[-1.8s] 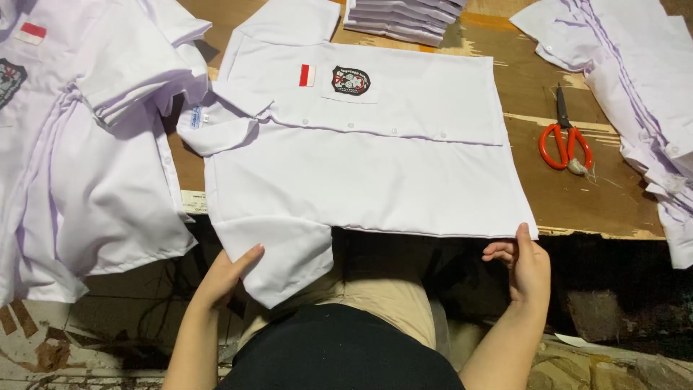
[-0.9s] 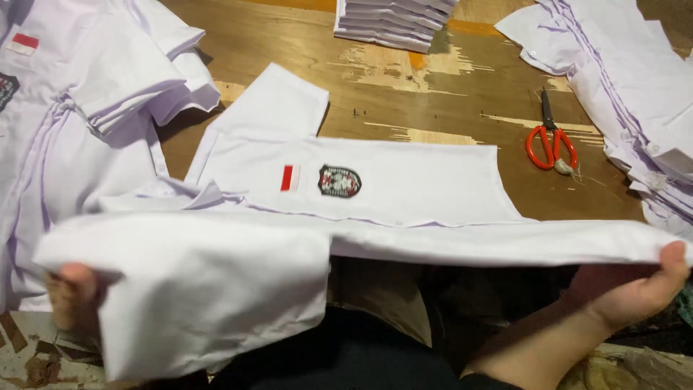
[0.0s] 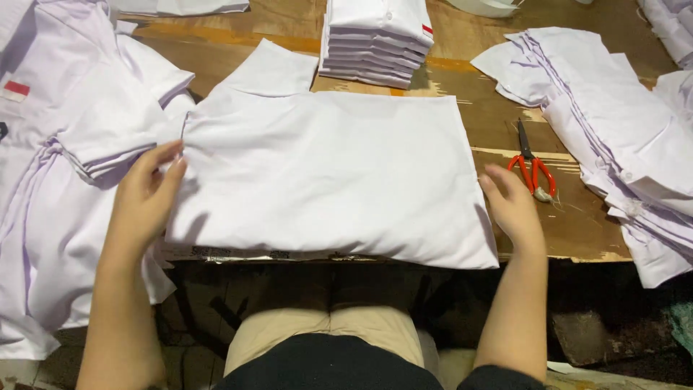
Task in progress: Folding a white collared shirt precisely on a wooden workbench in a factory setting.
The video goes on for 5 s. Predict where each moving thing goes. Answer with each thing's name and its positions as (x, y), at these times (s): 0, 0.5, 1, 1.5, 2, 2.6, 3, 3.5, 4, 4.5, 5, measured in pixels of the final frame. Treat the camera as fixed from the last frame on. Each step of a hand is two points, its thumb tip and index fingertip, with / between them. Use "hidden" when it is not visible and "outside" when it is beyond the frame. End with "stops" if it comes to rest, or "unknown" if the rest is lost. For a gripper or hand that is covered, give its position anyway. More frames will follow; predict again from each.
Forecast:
left hand: (185, 162)/(187, 146) (206, 247)/(192, 221) (162, 195)/(156, 212) (229, 302)/(230, 278) (189, 295)/(187, 318) (196, 125)/(172, 120) (197, 131)/(191, 139) (225, 88)/(207, 97) (218, 59)/(213, 65) (229, 57)/(215, 51) (307, 143)/(286, 124)
right hand: (484, 178)/(483, 169) (493, 259)/(495, 261) (511, 247)/(518, 250) (503, 254)/(513, 244) (515, 254)/(515, 249) (510, 243)/(507, 241) (514, 229)/(510, 228) (464, 119)/(466, 123) (454, 95)/(458, 104) (448, 96)/(456, 95) (338, 174)/(343, 148)

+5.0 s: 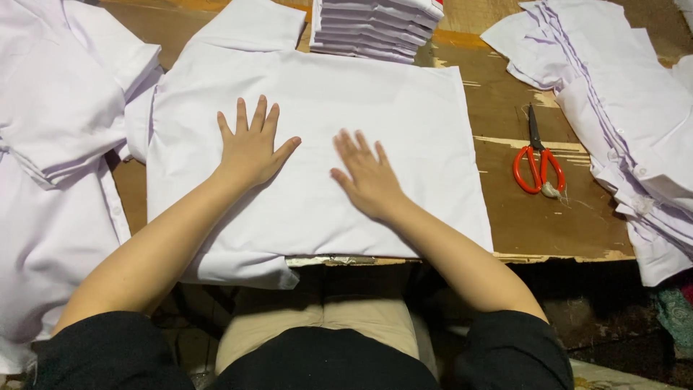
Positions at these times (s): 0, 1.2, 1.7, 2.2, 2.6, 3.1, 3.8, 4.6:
left hand: (297, 137)/(272, 112) (295, 138)/(273, 112) (327, 241)/(318, 198) (203, 252)/(175, 223) (193, 257)/(172, 227) (194, 257)/(172, 227) (195, 255)/(172, 228) (190, 253)/(172, 231)
right hand: (332, 172)/(338, 141) (440, 204)/(458, 185) (361, 221)/(377, 190) (464, 241)/(481, 223) (425, 236)/(440, 201) (463, 225)/(483, 211) (368, 197)/(375, 166) (388, 138)/(397, 111)

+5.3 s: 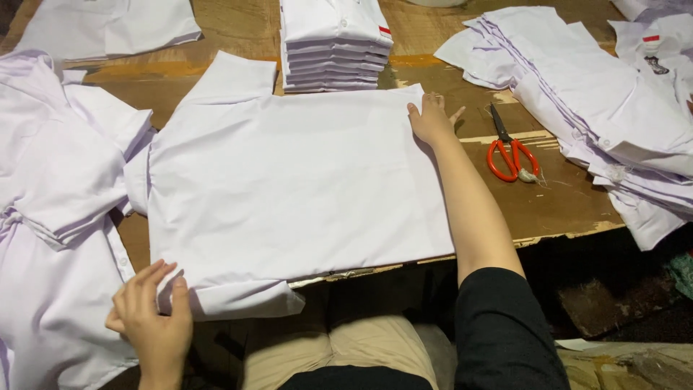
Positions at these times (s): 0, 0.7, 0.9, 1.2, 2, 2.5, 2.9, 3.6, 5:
left hand: (184, 280)/(178, 266) (289, 119)/(276, 104) stops
right hand: (413, 101)/(426, 94) (417, 93)/(421, 91) (418, 90)/(423, 90) (426, 84)/(431, 84) (349, 111)/(365, 98) (405, 90)/(427, 79) (316, 152)/(322, 111) (449, 114)/(477, 97) (434, 135)/(466, 98)

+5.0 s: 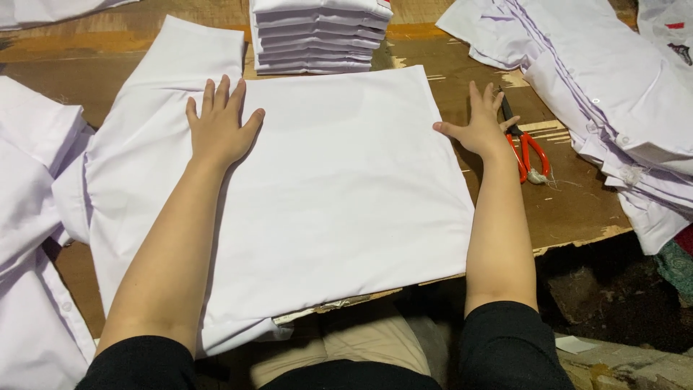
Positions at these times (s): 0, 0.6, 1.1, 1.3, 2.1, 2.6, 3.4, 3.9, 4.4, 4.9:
right hand: (432, 129)/(470, 82) (446, 108)/(461, 85) (443, 107)/(451, 92) (444, 109)/(450, 94) (430, 139)/(465, 90) (443, 106)/(457, 114) (451, 111)/(452, 121) (456, 116)/(455, 123) (453, 131)/(453, 143) (481, 113)/(471, 119)

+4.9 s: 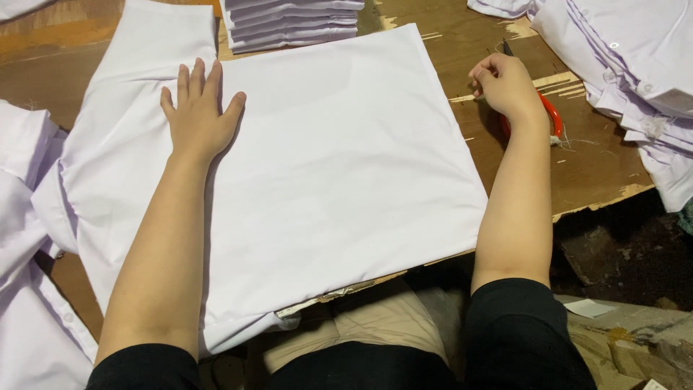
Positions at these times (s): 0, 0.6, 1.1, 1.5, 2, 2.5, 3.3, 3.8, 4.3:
white collared shirt: (257, 167) (257, 167) (257, 167) (257, 167) (257, 167) (257, 167) (277, 178) stops
left hand: (239, 95)/(216, 64) (239, 95)/(217, 65) (239, 95)/(218, 64) (240, 95)/(219, 64) (240, 97)/(218, 66) (309, 123)/(281, 96) (103, 91)/(93, 112) (93, 94)/(93, 111) (93, 98)/(94, 96)
right hand: (482, 73)/(472, 80) (469, 79)/(465, 80) (476, 70)/(461, 83) (415, 73)/(434, 84) (396, 76)/(407, 51) (397, 75)/(412, 53) (401, 70)/(412, 48) (399, 72)/(412, 50) (376, 74)/(379, 50)

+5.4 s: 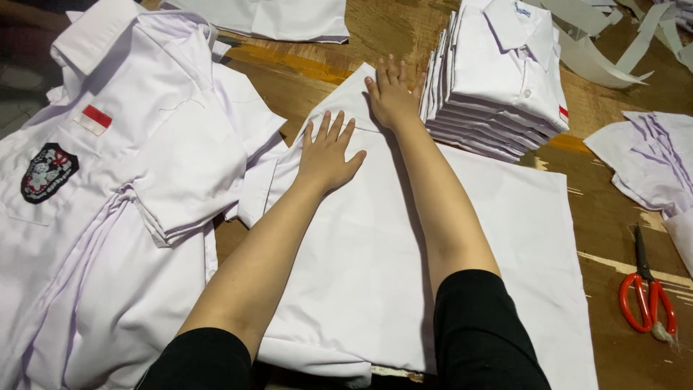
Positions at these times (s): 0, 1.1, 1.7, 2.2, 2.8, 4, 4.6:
white collared shirt: (401, 247) (401, 247) (401, 247) (401, 247) (401, 247) (401, 247) (407, 281)
left hand: (365, 151)/(351, 124) (348, 145)/(346, 116) (349, 137)/(345, 115) (402, 317)/(396, 272) (356, 362)/(334, 311) (280, 361)/(266, 345) outside/(318, 385)
right hand: (366, 77)/(377, 64) (343, 151)/(349, 119) (572, 222)/(595, 215) (411, 313)/(418, 273) (533, 369)/(568, 348) outside outside

